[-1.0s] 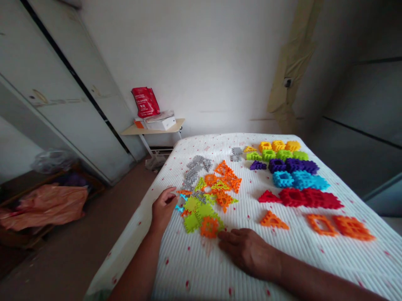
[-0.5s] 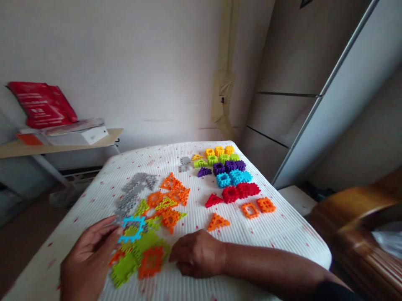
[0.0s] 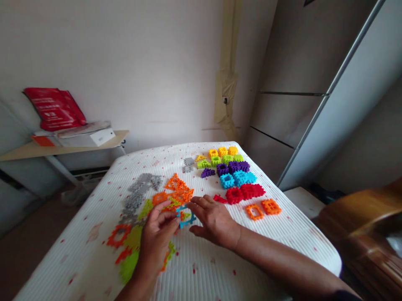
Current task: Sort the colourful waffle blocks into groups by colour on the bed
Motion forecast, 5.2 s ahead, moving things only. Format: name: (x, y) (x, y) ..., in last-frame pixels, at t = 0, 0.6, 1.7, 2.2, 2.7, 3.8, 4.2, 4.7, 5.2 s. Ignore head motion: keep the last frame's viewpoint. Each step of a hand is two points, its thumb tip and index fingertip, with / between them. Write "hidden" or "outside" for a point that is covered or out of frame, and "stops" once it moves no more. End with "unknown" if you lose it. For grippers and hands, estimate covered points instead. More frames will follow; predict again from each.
light blue square waffle block: (185, 217) (215, 184) (226, 179) (219, 180) stops
lime green triangle waffle block: (171, 203) (171, 203) (171, 203) (171, 203) (171, 203) (165, 200) (161, 194) (199, 159) (202, 162)
left hand: (180, 215)/(171, 202) (173, 216)/(162, 204) (149, 212)/(144, 206) (130, 219)/(136, 214) (160, 211)/(164, 211) (167, 204)/(165, 204) (166, 205)/(167, 207) (157, 204)/(158, 203) (158, 204)/(158, 204)
right hand: (191, 231)/(186, 207) (219, 191)/(209, 179) (232, 181)/(222, 172) (198, 237)/(199, 241) (185, 269)/(192, 272) (174, 197)/(173, 189) (161, 200)/(158, 191) (204, 160)/(203, 156) (206, 163)/(205, 158)

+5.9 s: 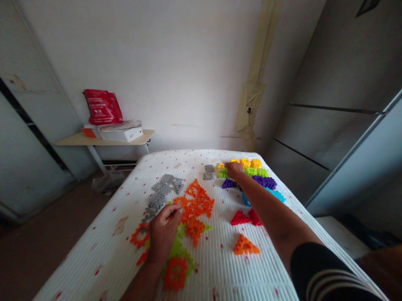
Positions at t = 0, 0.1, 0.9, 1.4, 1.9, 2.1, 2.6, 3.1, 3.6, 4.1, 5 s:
lime green triangle waffle block: hidden hidden (176, 229) (174, 216) (180, 208) (180, 210) (185, 206) (194, 208) (223, 171) (225, 172) (225, 174)
left hand: (181, 211)/(180, 210) (181, 211)/(180, 210) (169, 233)/(175, 228) (174, 214)/(173, 216) (182, 213)/(180, 215) (179, 212)/(179, 216) (179, 213)/(181, 212) (183, 216)/(187, 214) (176, 213)/(180, 209) (176, 212)/(180, 210) (163, 219)/(167, 216)
right hand: (228, 171)/(226, 167) (228, 171)/(226, 167) (221, 174)/(217, 167) (205, 210)/(200, 208) (184, 205)/(183, 198) (181, 205)/(182, 196) (193, 206)/(191, 202) (204, 205)/(198, 203) (231, 169)/(228, 166) (230, 171)/(228, 168) (207, 223)/(201, 218)

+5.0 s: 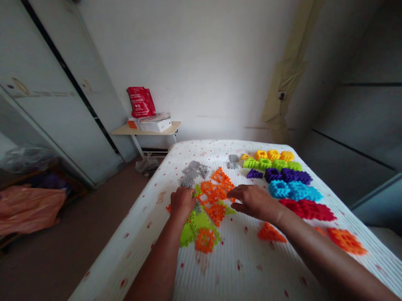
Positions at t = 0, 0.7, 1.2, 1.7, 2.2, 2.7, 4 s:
lime green triangle waffle block: (197, 191) (204, 186) (216, 190) (247, 157) (249, 161) stops
lime green triangle waffle block: (228, 210) (228, 210) (228, 210) (228, 210) (228, 210) (228, 210) (215, 192)
left hand: (193, 197)/(196, 195) (199, 189)/(199, 181) (213, 193)/(207, 179) (205, 187)/(201, 180) (205, 187)/(200, 181) (219, 202)/(224, 199) (212, 196)/(213, 197)
right hand: (233, 204)/(227, 200) (228, 195)/(223, 192) (220, 195)/(218, 193) (253, 157)/(253, 154) (255, 160)/(253, 157) (249, 166)/(245, 160) (249, 194)/(244, 189)

